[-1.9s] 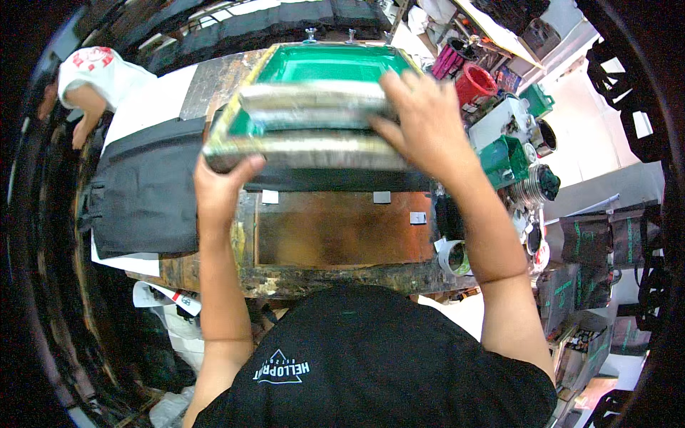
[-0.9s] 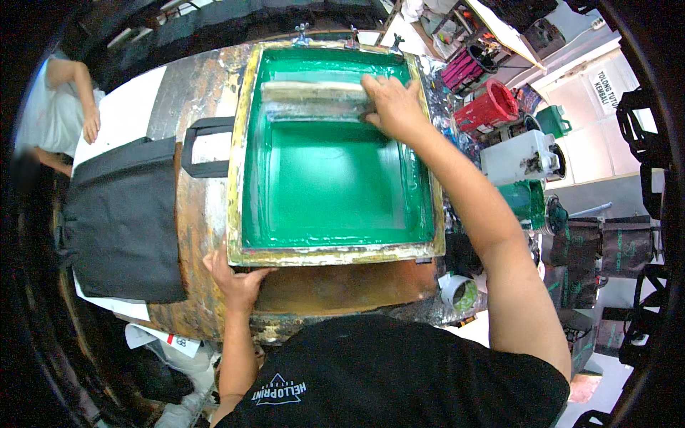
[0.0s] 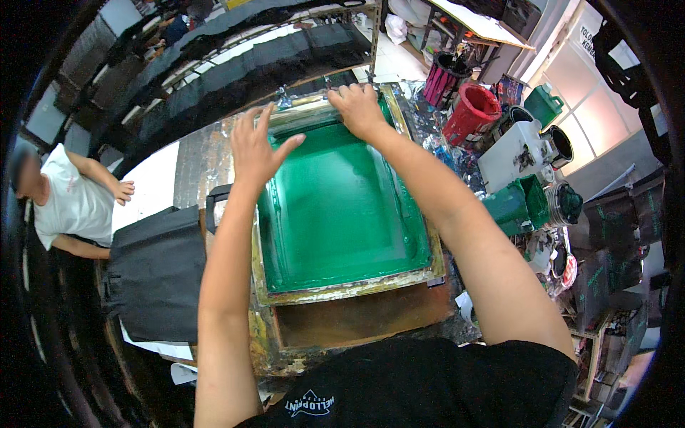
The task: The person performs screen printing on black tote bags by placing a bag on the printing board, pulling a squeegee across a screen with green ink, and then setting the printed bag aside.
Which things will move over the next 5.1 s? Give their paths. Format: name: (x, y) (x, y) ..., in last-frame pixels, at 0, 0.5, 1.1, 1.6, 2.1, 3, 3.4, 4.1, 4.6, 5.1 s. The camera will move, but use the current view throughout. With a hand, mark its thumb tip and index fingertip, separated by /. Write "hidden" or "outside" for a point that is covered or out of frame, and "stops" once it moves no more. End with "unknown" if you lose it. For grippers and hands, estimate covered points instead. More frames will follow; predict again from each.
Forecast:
screen printing frame with green ink: (342, 201) (342, 201) (342, 201) (342, 201) (338, 204) (263, 138) (277, 113) (290, 109) (282, 97) (282, 98)
wooden squeegee: (312, 112) (313, 130) (335, 235) (336, 262) (350, 277) (222, 113) (250, 89) (251, 84) (262, 42) (266, 43)
black tote bag: (214, 203) (214, 203) (214, 203) (214, 203) (214, 203) (214, 203) (337, 187) (229, 222) (159, 253) (159, 253)
left hand: (300, 139)/(269, 107) (308, 140)/(281, 136) (330, 245)/(298, 244) (314, 293)/(272, 261) (281, 306)/(248, 288) (263, 257)/(221, 238) (261, 260)/(233, 236) (124, 245)/(113, 230) (262, 283)/(257, 282) (220, 291)/(214, 298)
right hand: (344, 112)/(332, 94) (347, 126)/(338, 117) (378, 233)/(367, 222) (381, 261)/(369, 242) (384, 287)/(373, 264) (278, 52)/(355, 38) (269, 10)/(360, 30) (270, 32)/(361, 31) (320, 36)/outside (330, 32)/outside

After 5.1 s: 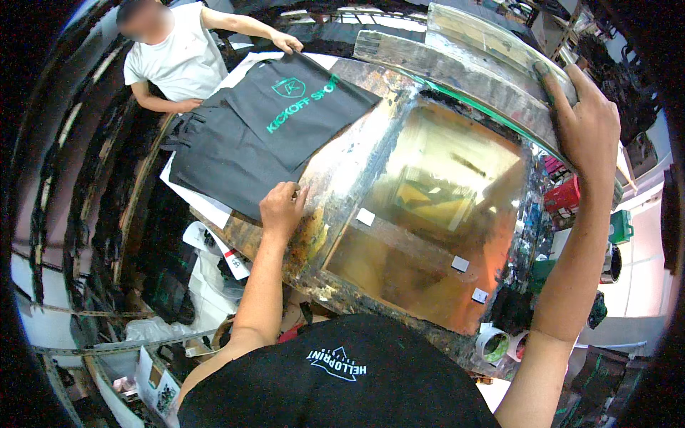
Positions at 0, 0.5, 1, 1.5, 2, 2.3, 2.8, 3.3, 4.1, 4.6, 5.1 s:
screen printing frame with green ink: (471, 86) (469, 85) (465, 84) (489, 94) (498, 107) (499, 110) (483, 99) (470, 155) (449, 175) (442, 193) (447, 186)
wooden squeegee: (503, 48) (504, 46) (502, 49) (503, 59) (489, 47) (492, 48) (491, 87) (489, 116) (431, 215) (464, 121) (474, 99)
black tote bag: (225, 166) (249, 146) (256, 137) (422, 184) (440, 178) (446, 187) (443, 185) (355, 129) stops
left hand: (304, 188)/(293, 191) (298, 173)/(290, 168) (307, 134)/(301, 133) (496, 221)/(487, 204) (458, 235)/(463, 203) (464, 246)/(470, 213) (458, 250)/(458, 211) (375, 134)/(340, 93) (363, 237)/(328, 197) (347, 238)/(312, 204) (356, 242)/(333, 201)
right hand: (548, 76)/(566, 70) (549, 74)/(565, 70) (540, 76)/(563, 70) (532, 61)/(560, 101) (545, 48)/(567, 95) (544, 54)/(560, 95) (533, 48)/(559, 63) (512, 137)/(544, 123) (466, 242)/(476, 210) (487, 144)/(491, 119) (493, 124)/(500, 103)

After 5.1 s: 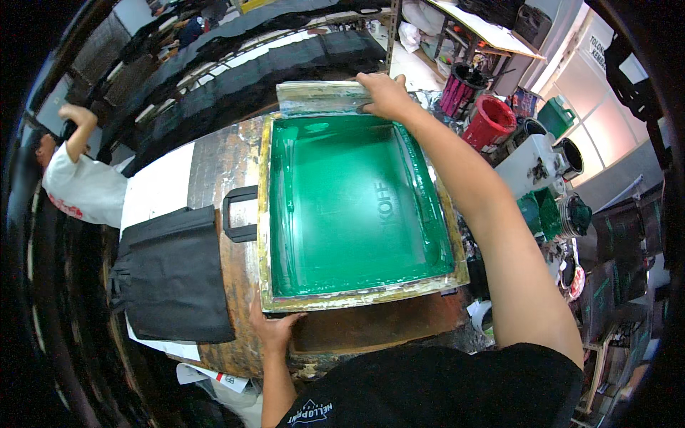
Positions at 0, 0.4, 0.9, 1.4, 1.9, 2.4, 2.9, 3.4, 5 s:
screen printing frame with green ink: (355, 203) (355, 205) (358, 208) (358, 208) (358, 208) (358, 208) (358, 201) (330, 119) (317, 89)
wooden squeegee: (332, 98) (327, 110) (326, 114) (334, 148) (348, 232) (349, 270) (358, 273) (303, 75) (280, 40)
left hand: (305, 312)/(264, 286) (308, 311)/(269, 289) (326, 125)/(299, 105) (329, 156)/(298, 152) (343, 242)/(308, 237) (330, 308)/(280, 272) (292, 302)/(255, 283) (241, 222)/(191, 202) (297, 285)/(292, 287)
right hand: (366, 109)/(360, 84) (362, 113)/(352, 90) (359, 113)/(351, 101) (366, 143)/(359, 134) (388, 231)/(380, 217) (397, 266)/(380, 250) (396, 283)/(376, 255) (304, 57)/(367, 22) (341, 31)/outside

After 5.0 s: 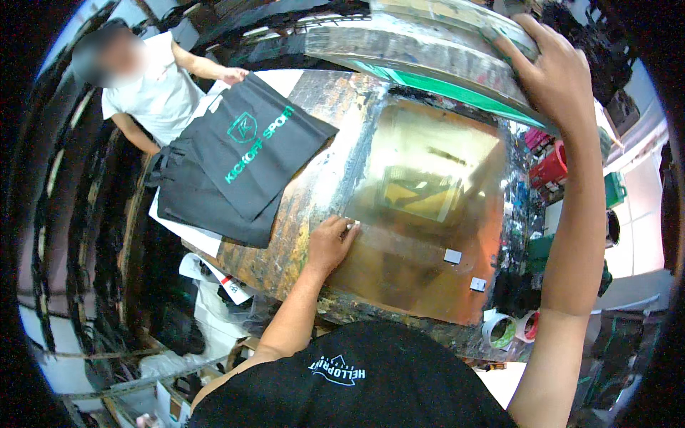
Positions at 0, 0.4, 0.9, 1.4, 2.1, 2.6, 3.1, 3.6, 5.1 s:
screen printing frame with green ink: (449, 70) (443, 70) (448, 76) (442, 70) (440, 84) (434, 81) (457, 86) (431, 144) (429, 182)
wooden squeegee: (455, 21) (454, 17) (457, 25) (456, 23) (412, 24) (410, 24) (442, 43) (433, 157) (437, 96)
black tote bag: (209, 201) (225, 181) (222, 169) (319, 175) (415, 170) (422, 175) (429, 181) (328, 138) (328, 138)
left hand: (352, 223)/(345, 224) (284, 193)/(275, 189) (242, 158)/(238, 159) (398, 156)/(391, 155) (433, 220)/(432, 186) unknown
right hand: (499, 37)/(512, 18) (502, 41)/(516, 19) (495, 40)/(516, 37) (485, 26)/(518, 47) (485, 24)/(509, 34) (467, 6)/(511, 38) (482, 25)/(509, 27) (475, 184)/(487, 148) (460, 110)/(458, 85)

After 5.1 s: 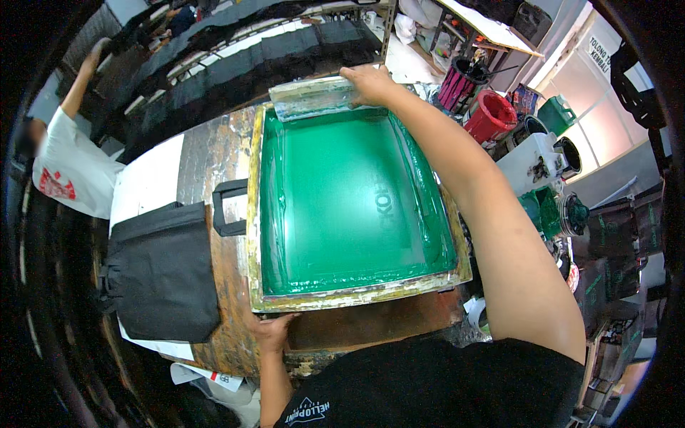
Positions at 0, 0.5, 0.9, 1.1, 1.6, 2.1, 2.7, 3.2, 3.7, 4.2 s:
screen printing frame with green ink: (351, 198) (353, 201) (353, 201) (353, 201) (353, 201) (353, 201) (350, 198) (353, 202) (314, 112) (315, 93)
wooden squeegee: (324, 98) (322, 99) (324, 104) (325, 106) (335, 166) (354, 262) (352, 276) (347, 272) (271, 75) (274, 28)
black tote bag: (229, 208) (229, 208) (229, 208) (229, 208) (229, 208) (229, 208) (229, 208) (229, 208) (229, 208) (347, 192)
left hand: (302, 311)/(246, 283) (283, 274)/(242, 226) (327, 117)/(298, 103) (324, 114)/(297, 108) (331, 175)/(300, 170) (353, 271)/(316, 270) (294, 304)/(259, 282) (266, 295)/(227, 272) (267, 250)/(226, 239) (244, 250)/(230, 227)
right hand: (356, 102)/(344, 76) (359, 100)/(346, 77) (355, 104)/(346, 93) (358, 109)/(350, 93) (371, 163)/(362, 150) (395, 254)/(387, 246) (385, 290)/(384, 264) (372, 287)/(401, 247) (308, 25)/(408, 45) outside/(390, 8)

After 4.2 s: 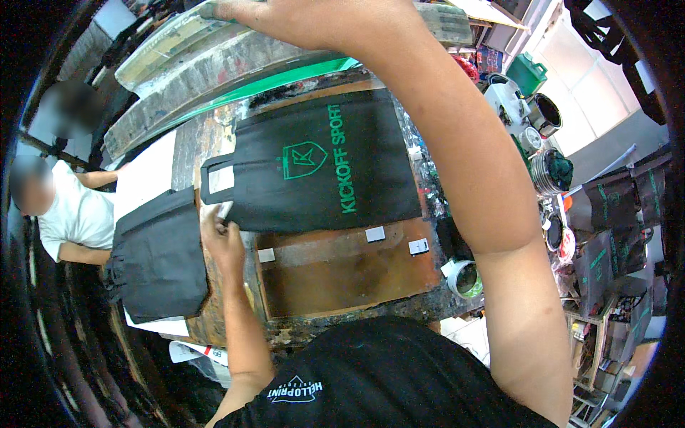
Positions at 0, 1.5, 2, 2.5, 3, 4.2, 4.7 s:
screen printing frame with green ink: (262, 75) (285, 60) (275, 59) (277, 62) (276, 64) (271, 81) (268, 81)
wooden squeegee: (203, 34) (229, 4) (230, 6) (241, 8) (247, 7) (186, 61) (183, 65)
black tote bag: (321, 166) (161, 164) (161, 164) hidden hidden hidden hidden
black tote bag: (157, 257) (161, 264) (156, 257) (158, 258) (161, 259) (322, 169) (325, 172)
left hand: (228, 224)/(214, 204) (190, 299)/(191, 305) (169, 286)/(169, 290) (191, 280)/(186, 283) (247, 273)/(215, 258) (413, 256)/(397, 213) (418, 267)/(404, 216)
right hand: (218, 6)/outside outside outside outside outside (214, 12)/(301, 14) (204, 19)/(287, 16)

